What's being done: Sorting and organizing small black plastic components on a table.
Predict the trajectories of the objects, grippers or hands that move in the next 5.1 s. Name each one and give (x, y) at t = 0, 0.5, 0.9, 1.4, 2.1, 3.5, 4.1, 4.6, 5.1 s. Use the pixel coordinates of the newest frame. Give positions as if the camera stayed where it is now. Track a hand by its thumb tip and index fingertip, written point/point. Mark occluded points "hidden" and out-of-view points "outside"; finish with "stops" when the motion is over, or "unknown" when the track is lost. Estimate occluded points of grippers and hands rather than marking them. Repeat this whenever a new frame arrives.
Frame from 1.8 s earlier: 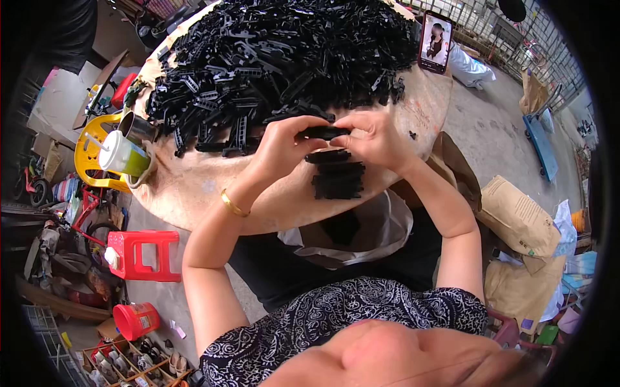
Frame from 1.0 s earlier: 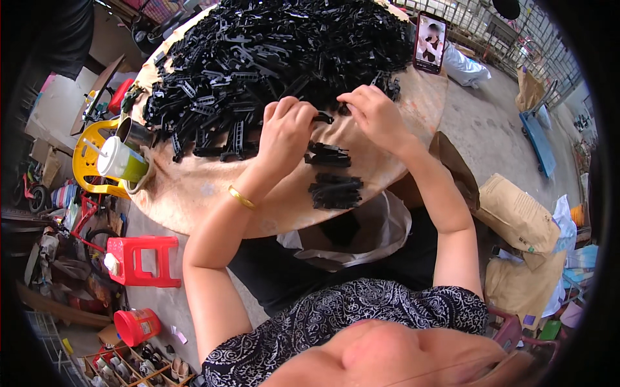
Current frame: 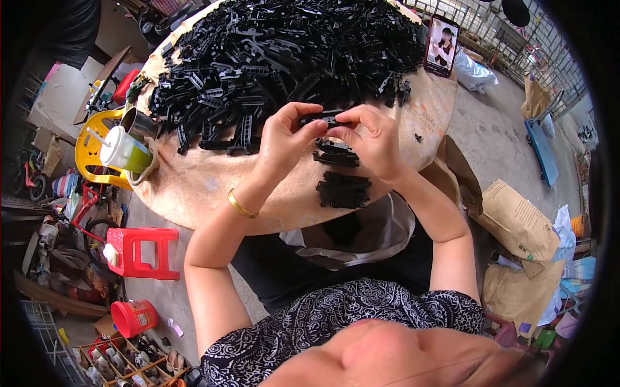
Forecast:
black plastic clip: (324, 119) (334, 128) (334, 140) (336, 166) stops
black plastic clip: hidden hidden hidden (303, 116) (306, 113) (322, 127) (334, 127) (338, 155) (338, 155)
left hand: (322, 123)/(318, 109) (329, 135)/(326, 117) (292, 112)/(290, 98) (297, 115)/(295, 109) (297, 117)/(300, 107) (320, 136)/(323, 120) (303, 124)/(300, 106) (307, 129)/(309, 116) (298, 103)/(298, 102)
right hand: (334, 133)/(341, 114) (343, 142)/(347, 125) (340, 145)/(344, 137) (318, 120)/(320, 103) (344, 104)/(336, 93) (335, 139)/(335, 123) (343, 137)/(343, 129) (353, 107)/(348, 102) (359, 103)/(347, 91)

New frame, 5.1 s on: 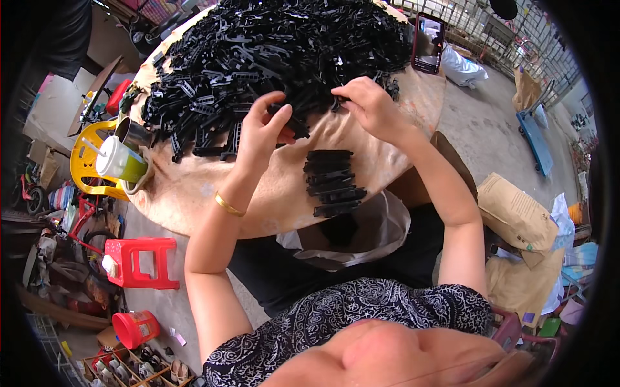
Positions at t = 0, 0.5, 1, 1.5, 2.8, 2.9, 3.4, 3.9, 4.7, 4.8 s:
black plastic clip: (292, 121) (310, 118) (312, 122) (314, 128) (320, 134) (320, 134) (325, 162) (330, 157) stops
black plastic clip: hidden hidden hidden hidden hidden hidden (293, 133) (298, 121) (306, 132) (312, 127)
left hand: (288, 107)/(287, 106) (302, 115)/(307, 111) (309, 130)/(309, 116) (310, 138)/(308, 121) (313, 144)/(316, 126) (312, 147)/(315, 128) (287, 143)/(285, 128) (289, 123)/(287, 119) (299, 116)/(311, 120) (309, 126)/(315, 123)
right hand: (347, 104)/(334, 93) (325, 118)/(318, 115) (328, 122)/(320, 117) (323, 144)/(321, 116) (330, 144)/(327, 128) (330, 145)/(327, 130) (336, 162)/(337, 152) (359, 106)/(353, 100) (326, 138)/(317, 131) (329, 133)/(320, 124)

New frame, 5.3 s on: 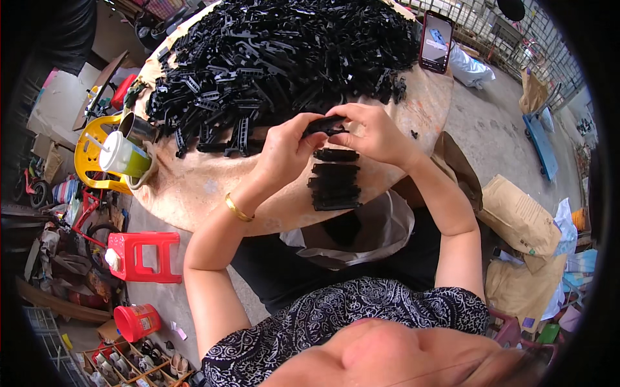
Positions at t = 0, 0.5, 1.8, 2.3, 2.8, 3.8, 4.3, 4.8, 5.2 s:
black plastic clip: (325, 126) (329, 133) (328, 153) (328, 153) (328, 153) hidden hidden hidden hidden
black plastic clip: hidden hidden (315, 111) (316, 116) (315, 114) (331, 151) (331, 160) stops
black plastic clip: hidden hidden hidden hidden hidden hidden (318, 112) (322, 119) (333, 128)
left hand: (320, 135)/(321, 119) (325, 145)/(326, 129) (303, 114)/(309, 112) (304, 112)/(314, 116) (316, 126)/(311, 112) (330, 156)/(325, 145) (314, 121)/(312, 103) (323, 127)/(321, 118) (325, 137)/(325, 121)
right hand: (334, 139)/(329, 113) (340, 144)/(340, 130) (398, 98)/(385, 91) (350, 103)/(349, 97) (331, 117)/(331, 109) (396, 94)/(389, 79) (393, 104)/(391, 89) (338, 124)/(337, 116) (339, 144)/(333, 119)

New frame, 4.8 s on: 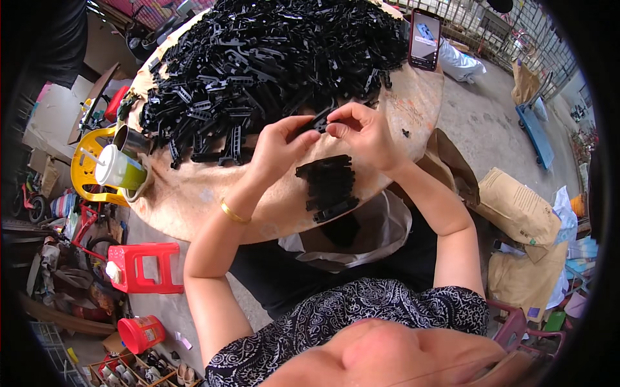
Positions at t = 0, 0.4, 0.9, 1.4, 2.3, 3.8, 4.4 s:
black plastic clip: (314, 123) (325, 132) (324, 132) (322, 144) (320, 151) (320, 151) hidden
black plastic clip: hidden hidden hidden hidden (292, 104) (299, 119) (325, 157)
left hand: (315, 132)/(313, 122) (318, 141)/(317, 125) (320, 145)/(321, 123) (320, 152)/(318, 136) (281, 114)/(283, 102) (292, 126)/(294, 111) (283, 110)/(288, 104)
right hand: (330, 127)/(329, 120) (332, 147)/(325, 122) (335, 144)/(332, 127) (345, 141)/(338, 125) (313, 116)/(298, 95) (309, 125)/(306, 113) (333, 109)/(325, 106)

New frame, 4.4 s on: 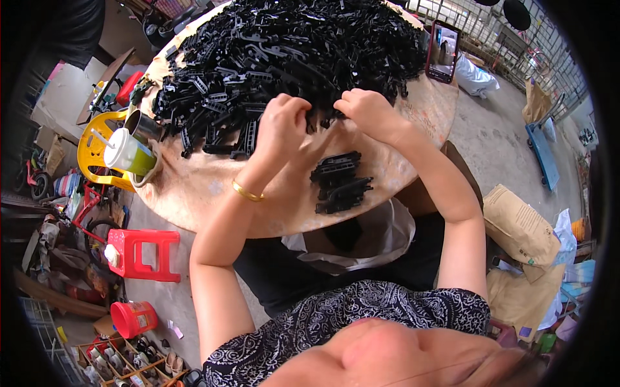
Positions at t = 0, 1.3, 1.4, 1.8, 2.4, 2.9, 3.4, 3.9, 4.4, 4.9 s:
black plastic clip: (310, 116) (303, 115) (308, 114) (307, 111) (305, 117) (311, 130) (309, 135) (314, 140) (323, 153) (323, 153)
left hand: (301, 109)/(306, 104) (298, 119)/(305, 110) (302, 121)/(306, 112) (298, 119)/(299, 101) (299, 131)/(294, 104) (451, 363)/(466, 344) (440, 377)/(459, 361) (415, 367)/(437, 349) (406, 339)/(423, 324) (276, 144)/(273, 140)
right hand: (349, 113)/(341, 109) (314, 115)/(298, 101) (313, 120)/(299, 98) (314, 123)/(310, 105) (315, 129)/(311, 114) (315, 140)/(314, 128) (314, 143)/(312, 131) (320, 146)/(318, 135) (313, 128)/(307, 121) (313, 126)/(305, 118)

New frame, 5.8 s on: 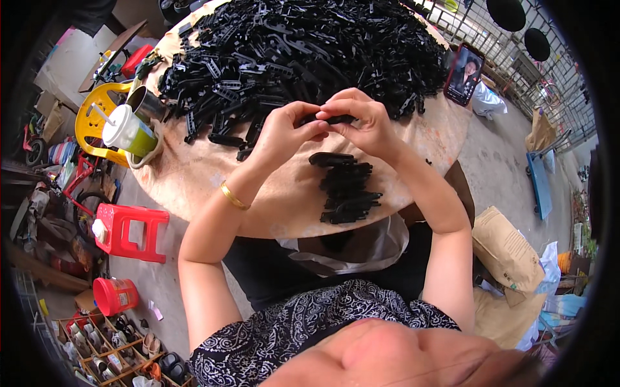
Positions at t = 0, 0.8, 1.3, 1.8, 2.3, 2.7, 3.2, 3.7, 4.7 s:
black plastic clip: (325, 119) (326, 120) (347, 168) stops
black plastic clip: hidden hidden hidden hidden (277, 94) (311, 105) (320, 112) (322, 116) (320, 118)
left hand: (321, 120)/(323, 112) (319, 130)/(321, 113) (289, 115)/(300, 104) (293, 114)/(298, 107) (286, 90)/(280, 73) (307, 99)/(311, 94) (314, 120)/(312, 102) (320, 123)/(320, 105) (319, 123)/(318, 114)
right hand: (330, 129)/(322, 106) (333, 132)/(330, 118) (353, 110)/(341, 102) (348, 99)/(347, 93) (345, 96)/(339, 88) (328, 111)/(323, 102) (327, 127)/(327, 106) (331, 126)/(333, 110) (331, 124)/(323, 114)

